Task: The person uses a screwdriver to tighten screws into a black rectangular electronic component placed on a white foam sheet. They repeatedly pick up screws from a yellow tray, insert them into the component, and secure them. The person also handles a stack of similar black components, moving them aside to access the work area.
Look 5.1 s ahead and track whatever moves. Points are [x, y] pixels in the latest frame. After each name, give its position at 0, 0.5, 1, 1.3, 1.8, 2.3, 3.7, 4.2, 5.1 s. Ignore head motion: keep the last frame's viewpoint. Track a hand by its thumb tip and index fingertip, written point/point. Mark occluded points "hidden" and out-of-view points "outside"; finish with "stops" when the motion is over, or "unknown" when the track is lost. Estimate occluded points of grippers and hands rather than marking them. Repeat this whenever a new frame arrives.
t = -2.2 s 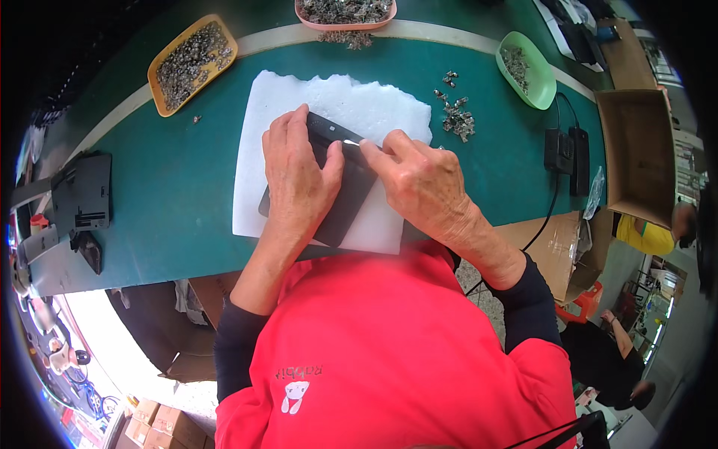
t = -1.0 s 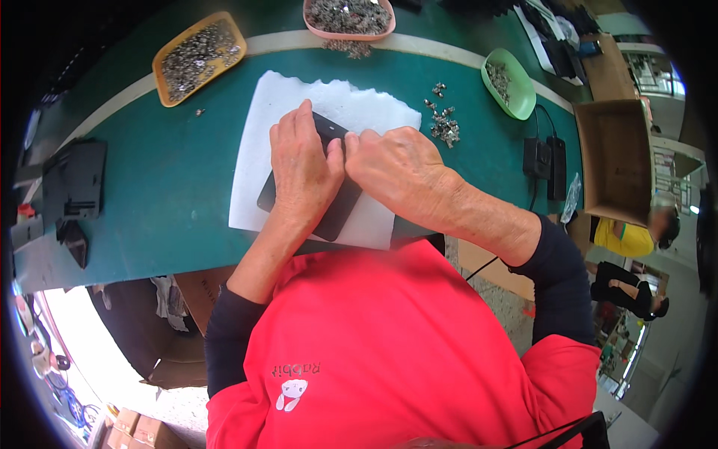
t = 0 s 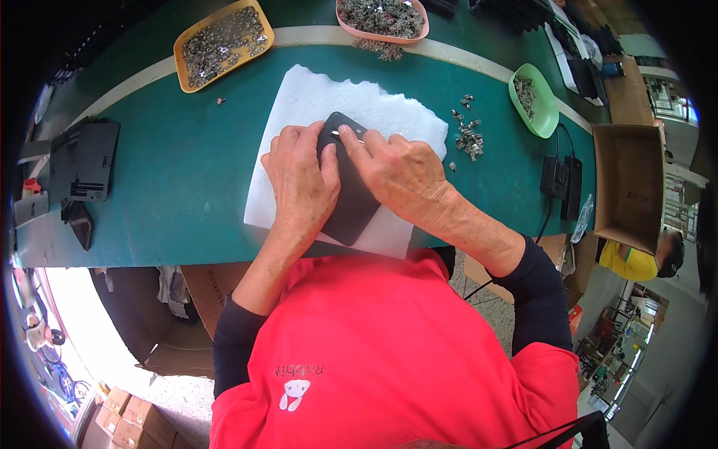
yellow-handled screwdriver: [349, 137] [375, 122] [397, 110] [395, 113] [366, 175] [362, 178] [385, 150] [379, 136] [413, 115]
black rectangular plastic plate: [337, 180] [334, 178] [309, 125] [306, 154] stops
left hand: [328, 148]/[320, 124] [326, 140]/[319, 128] [290, 84]/[283, 82] [330, 196]/[344, 184] [339, 187]/[341, 169] [337, 184]/[341, 174] [337, 180]/[339, 169] [338, 156]/[337, 137] [341, 160]/[338, 145]
right hand: [370, 160]/[348, 131] [353, 162]/[344, 149] [395, 114]/[386, 113] [395, 116]/[386, 115] [382, 183]/[382, 182] [386, 186]/[382, 184] [389, 158]/[381, 152] [384, 146]/[379, 141] [395, 129]/[388, 115]

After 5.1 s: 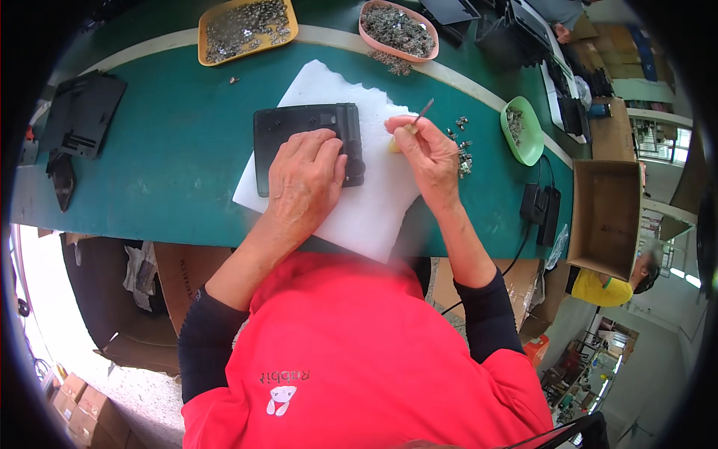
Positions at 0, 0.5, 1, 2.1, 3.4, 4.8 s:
yellow-handled screwdriver: [412, 126] [397, 172] [371, 149] [369, 67] [401, 106] [393, 117]
black rectangular plastic plate: [309, 148] [314, 151] [314, 156] [319, 157] [305, 153] [290, 92]
left hand: [337, 159]/[338, 143] [338, 161]/[340, 143] [336, 165]/[339, 148] [336, 173]/[356, 141] [328, 166]/[346, 137] [249, 55]/[251, 76]
right hand: [393, 136]/[389, 123] [366, 165]/[369, 140] [352, 148]/[360, 135] [348, 73]/[355, 91] [389, 120]/[383, 121] [382, 118]/[377, 118]

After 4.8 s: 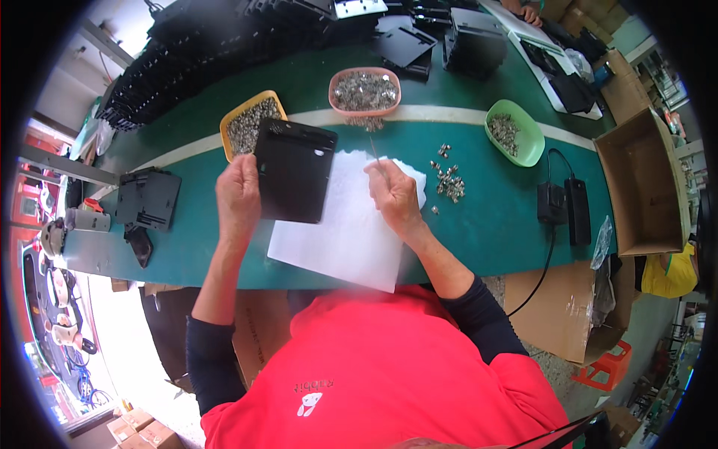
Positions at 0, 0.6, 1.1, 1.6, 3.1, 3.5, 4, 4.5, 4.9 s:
yellow-handled screwdriver: [379, 168] [382, 167] [374, 174] [400, 169] [414, 30] [387, 51] [409, 57] [421, 62] [430, 67]
black rectangular plastic plate: [294, 172] [329, 174] [334, 168] [352, 148] [475, 23] stops
black rectangular plastic plate: [406, 45] [406, 45] [406, 45] [406, 45] [396, 46] [410, 49] [407, 55] [416, 60] [409, 39]
left hand: [252, 156]/[261, 168] [286, 166]/[302, 167] [298, 173]/[306, 165] [322, 159]/[326, 149] [371, 174]/[373, 165] [375, 181]/[377, 173] [377, 190]/[379, 179] stops
right hand: [369, 173]/[368, 173] [372, 173]/[368, 175] [358, 182]/[367, 168] [381, 169]/[385, 167] [419, 36]/[420, 32] [395, 54]/[397, 53] [402, 56]/[412, 55] [429, 58]/[443, 61] [426, 35]/[432, 41]

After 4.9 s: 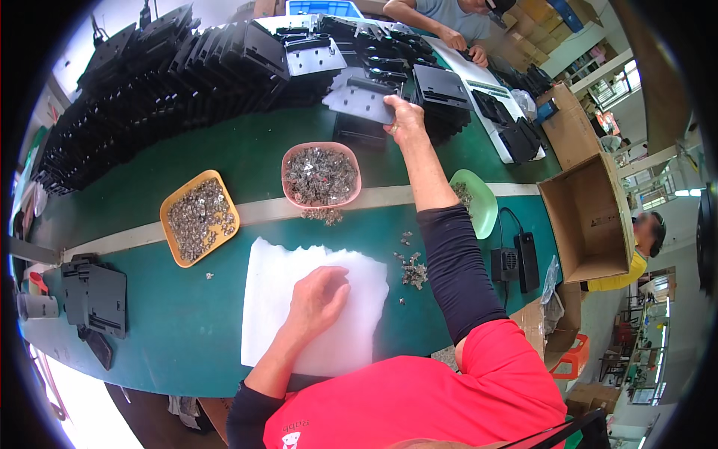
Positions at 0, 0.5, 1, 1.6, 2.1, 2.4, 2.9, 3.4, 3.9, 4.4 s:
yellow-handled screwdriver: [383, 129] [392, 133] hidden hidden [397, 150] [419, 198] [416, 220] [426, 229] [434, 224] [441, 234]
black rectangular plastic plate: [363, 98] [359, 115] [367, 119] [359, 117] stops
black rectangular plastic plate: [99, 299] [99, 299] [99, 299] [99, 299] [99, 299] [99, 299] [99, 299] [99, 299] [97, 290] [96, 282]
left hand: [344, 287]/[345, 273] [344, 287]/[344, 272] [346, 287]/[346, 272] [346, 286]/[346, 271] [350, 291]/[350, 273] [356, 319]/[359, 303] [191, 225]/[188, 221] [175, 233]/[177, 226] [115, 282]/[98, 277] [76, 278]/[74, 270]
right hand: [384, 95]/[388, 100] [383, 109]/[384, 115] [387, 112]/[392, 122] [378, 110]/[390, 115] [393, 155]/[390, 155] [414, 206]/[412, 201] [409, 230]/[409, 220] [413, 227]/[408, 219] [417, 224]/[415, 217] [424, 230]/[419, 224]

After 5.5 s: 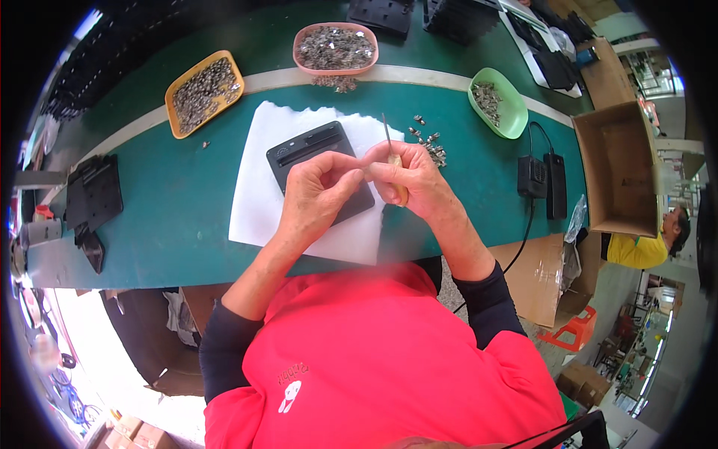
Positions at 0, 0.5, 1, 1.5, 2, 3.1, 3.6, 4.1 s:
yellow-handled screwdriver: [393, 156] [392, 175] [391, 177] [374, 119] [367, 116] [373, 114] [355, 121] [336, 155]
black rectangular plastic plate: [320, 174] [320, 174] [320, 174] [333, 183] [333, 183] [335, 183] [325, 196] [328, 199]
small metal clip: [366, 168] [367, 180] [364, 198] [353, 138] hidden hidden hidden hidden
left hand: [360, 172]/[360, 166] [352, 177]/[356, 166] [348, 198]/[356, 182] [339, 175]/[318, 133] [343, 176]/[321, 134] [342, 176]/[320, 134] [316, 166]/[298, 140] [306, 170]/[312, 150]
right hand: [374, 167]/[364, 160] [371, 166]/[361, 167] [367, 187]/[359, 183] [356, 133]/[354, 130] [358, 129]/[357, 124] [346, 133]/[358, 129] [342, 132]/[345, 126] [356, 166]/[335, 150]

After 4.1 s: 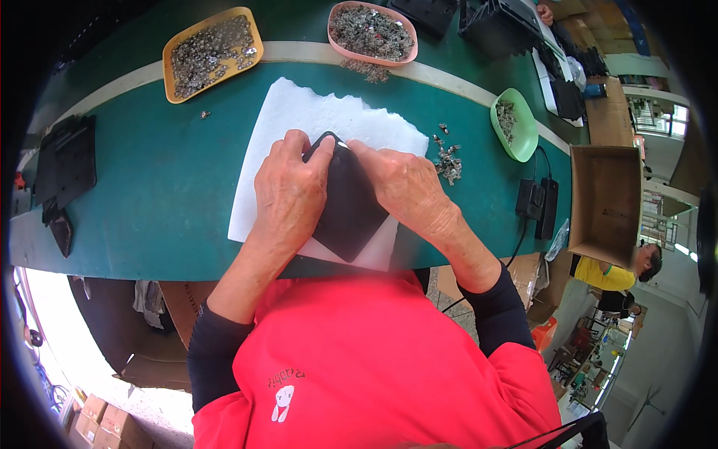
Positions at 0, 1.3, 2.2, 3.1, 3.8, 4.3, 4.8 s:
yellow-handled screwdriver: [355, 150] [365, 144] [346, 141] [344, 137] [339, 139] [339, 139] hidden
black rectangular plastic plate: [338, 196] [343, 185] [341, 184] [344, 179] stops
left hand: [319, 161]/[330, 140] [317, 151]/[306, 134] [321, 152]/[307, 143] [319, 149]/[309, 135] [319, 151]/[309, 136] [320, 153]/[309, 136] [317, 151]/[306, 143]
right hand: [375, 166]/[354, 144] [378, 156]/[364, 137] [373, 166]/[349, 141] [369, 154]/[349, 140] [357, 158]/[337, 137] [366, 158]/[340, 135] [345, 150]/[350, 149]

